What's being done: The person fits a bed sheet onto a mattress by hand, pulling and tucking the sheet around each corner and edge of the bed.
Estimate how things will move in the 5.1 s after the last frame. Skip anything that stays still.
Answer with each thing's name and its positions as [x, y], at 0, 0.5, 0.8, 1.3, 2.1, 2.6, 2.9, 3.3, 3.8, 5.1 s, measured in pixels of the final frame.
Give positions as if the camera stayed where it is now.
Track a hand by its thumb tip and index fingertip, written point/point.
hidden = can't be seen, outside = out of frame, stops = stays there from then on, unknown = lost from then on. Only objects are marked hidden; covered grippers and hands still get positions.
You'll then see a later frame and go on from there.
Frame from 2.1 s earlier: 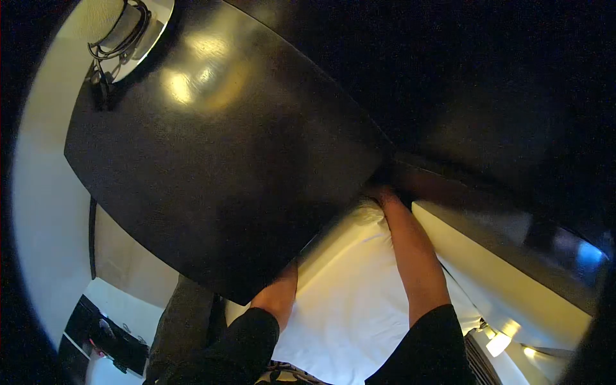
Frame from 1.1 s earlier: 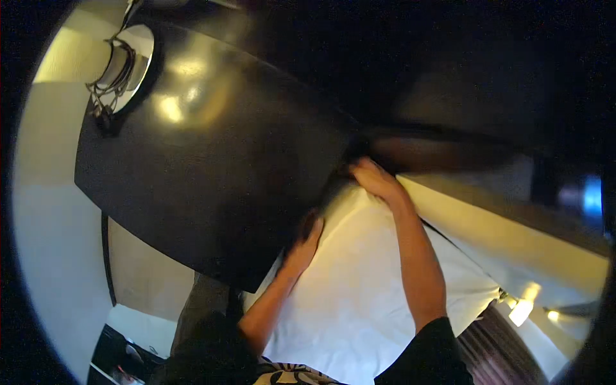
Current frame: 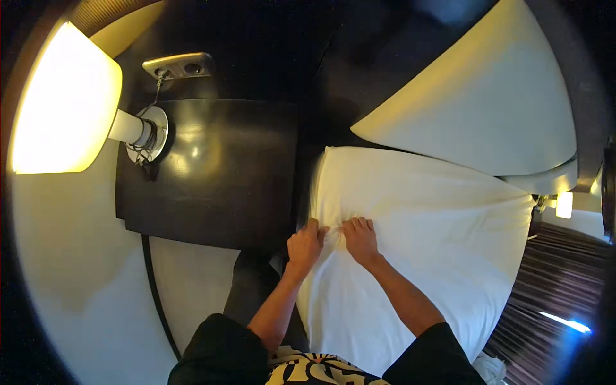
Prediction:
white fitted bed sheet: [419, 245] [423, 268] [410, 289] [393, 324] [384, 352] [359, 380] outside outside outside outside
left hand: [323, 228]/[315, 231] [323, 269]/[311, 272] [318, 280]/[309, 282] [311, 331]/[303, 327] [307, 375]/[300, 372] [299, 384]/[297, 380] outside outside outside outside
right hand: [342, 231]/[346, 228] [341, 245]/[345, 242] [333, 285]/[339, 281] [317, 326]/[325, 322] [312, 369]/[318, 367] outside outside outside outside outside

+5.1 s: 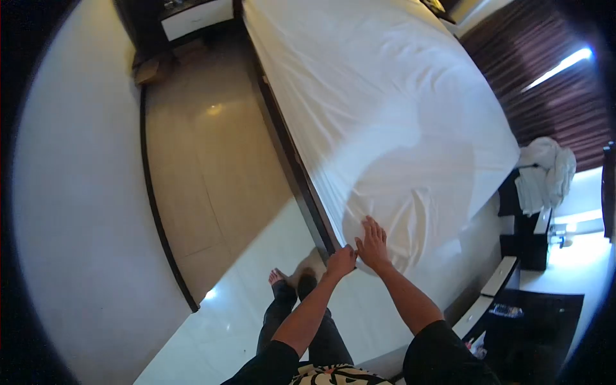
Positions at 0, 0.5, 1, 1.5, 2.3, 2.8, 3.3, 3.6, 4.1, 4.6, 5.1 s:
white fitted bed sheet: [385, 111] [409, 151] [415, 170] [409, 190] [396, 199] [382, 200] [387, 204] [388, 206] [391, 201] [398, 195] [399, 206]
left hand: [359, 249]/[352, 253] [377, 260]/[367, 265] [369, 265]/[363, 270] [377, 276]/[370, 282] [360, 268]/[361, 271] [347, 276]/[344, 270] [350, 261]/[351, 262] [348, 259]/[350, 260] [350, 256]/[348, 254] [349, 253]/[345, 244] [360, 277]/[359, 270]
right hand: [360, 237]/[367, 223] [401, 266]/[406, 259] [403, 271]/[398, 275] [396, 273]/[388, 280] [387, 271]/[378, 270] [376, 274]/[373, 272] [381, 261]/[376, 260] [384, 258]/[378, 257] [381, 256]/[376, 255] [383, 262]/[376, 255] [380, 254]/[374, 254]

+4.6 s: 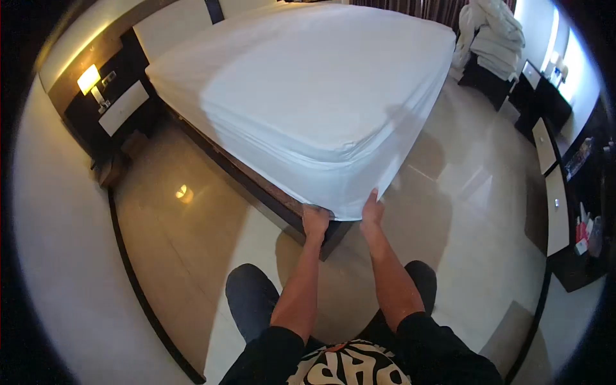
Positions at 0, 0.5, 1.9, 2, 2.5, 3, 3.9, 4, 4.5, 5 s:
white fitted bed sheet: [313, 89] [306, 82] [312, 89] [314, 89] [323, 94] [317, 106] [313, 108] [312, 105] [310, 107] [304, 100]
left hand: [323, 208]/[312, 202] [332, 207]/[312, 189] [313, 205]/[314, 207] [314, 205]/[316, 207] [317, 214]/[306, 214] [319, 205]/[314, 195] [322, 210]/[318, 193] [322, 210]/[318, 193] [320, 208]/[315, 195] [315, 206]/[312, 199]
right hand: [378, 190]/[368, 193] [370, 187]/[367, 197] [370, 193]/[367, 196] [373, 192]/[369, 194] [370, 191]/[363, 188] [361, 189]/[357, 186] [358, 201]/[363, 183] [357, 201]/[361, 186] [354, 196]/[354, 184] [357, 197]/[354, 195]

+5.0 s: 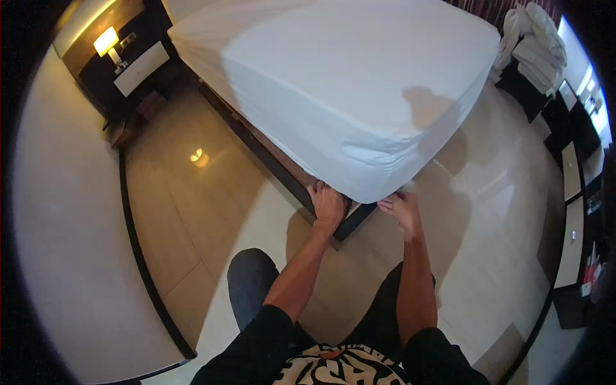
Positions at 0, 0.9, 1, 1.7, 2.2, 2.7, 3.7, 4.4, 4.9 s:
white fitted bed sheet: [342, 72] [348, 67] [349, 65] [342, 56] [341, 57] [347, 46] [332, 24] [345, 50] [345, 50]
left hand: [339, 193]/[336, 185] [352, 202]/[342, 185] [357, 200]/[345, 182] [354, 180]/[340, 187] [358, 174]/[336, 178] [374, 156]/[347, 154] [391, 144]/[397, 116] unknown
right hand: [387, 192]/[384, 188] [415, 180]/[391, 165] [413, 177]/[390, 163] [408, 176]/[389, 163] [401, 181]/[411, 176] [375, 166]/[398, 171] [376, 170]/[381, 174] unknown

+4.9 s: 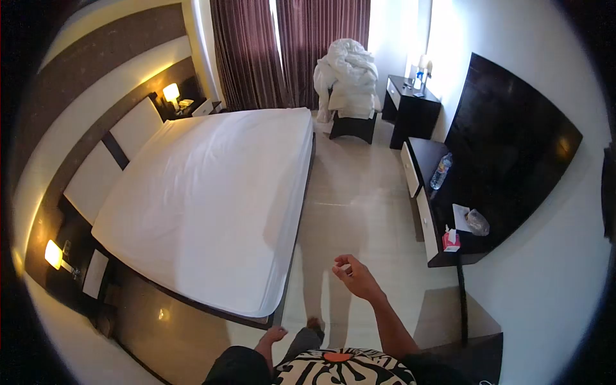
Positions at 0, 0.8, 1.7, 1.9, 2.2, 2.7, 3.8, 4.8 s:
white fitted bed sheet: [217, 202] [217, 202] [217, 202] [217, 202] [217, 202] [217, 202] [217, 202] [163, 131]
left hand: [287, 336]/[285, 334] [301, 212]/[299, 216] [329, 95]/[330, 96] [323, 82]/[330, 81] [322, 71]/[320, 72] [291, 75]/[289, 78] [217, 85]/[216, 87] [178, 120]/[178, 122]
right hand: [334, 269]/[338, 261] [331, 145]/[332, 146] [326, 89]/[326, 89] [322, 83]/[323, 80] [315, 76]/[314, 70] [296, 74]/[287, 75] [217, 82]/[215, 85] [174, 119]/[174, 120]

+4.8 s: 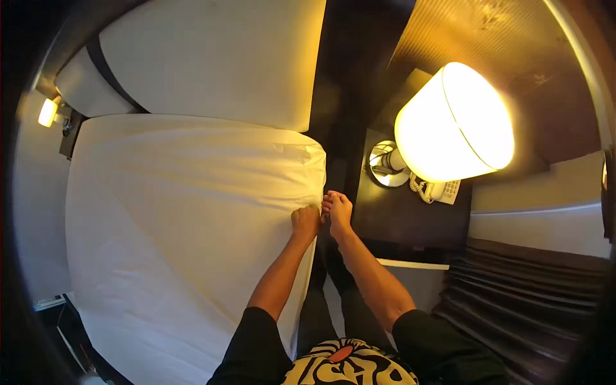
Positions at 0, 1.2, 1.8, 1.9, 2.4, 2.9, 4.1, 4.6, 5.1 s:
white fitted bed sheet: [193, 221] [222, 194] [223, 193] [222, 191] [218, 196] [215, 194] [210, 201] [213, 195] [214, 189]
left hand: [324, 216]/[313, 219] [321, 211]/[319, 216] [328, 205]/[322, 211] [328, 205]/[322, 211] [303, 178]/[300, 179] [299, 180]/[297, 177] [323, 185]/[319, 184] [326, 195]/[322, 196] [329, 195]/[323, 197]
right hand: [333, 193]/[328, 194] [316, 171]/[316, 174] [319, 168]/[315, 177] [320, 167]/[317, 178] [319, 173]/[320, 180] [317, 159]/[310, 165] [314, 166]/[316, 166] [304, 150]/[302, 155] [298, 148]/[295, 154]

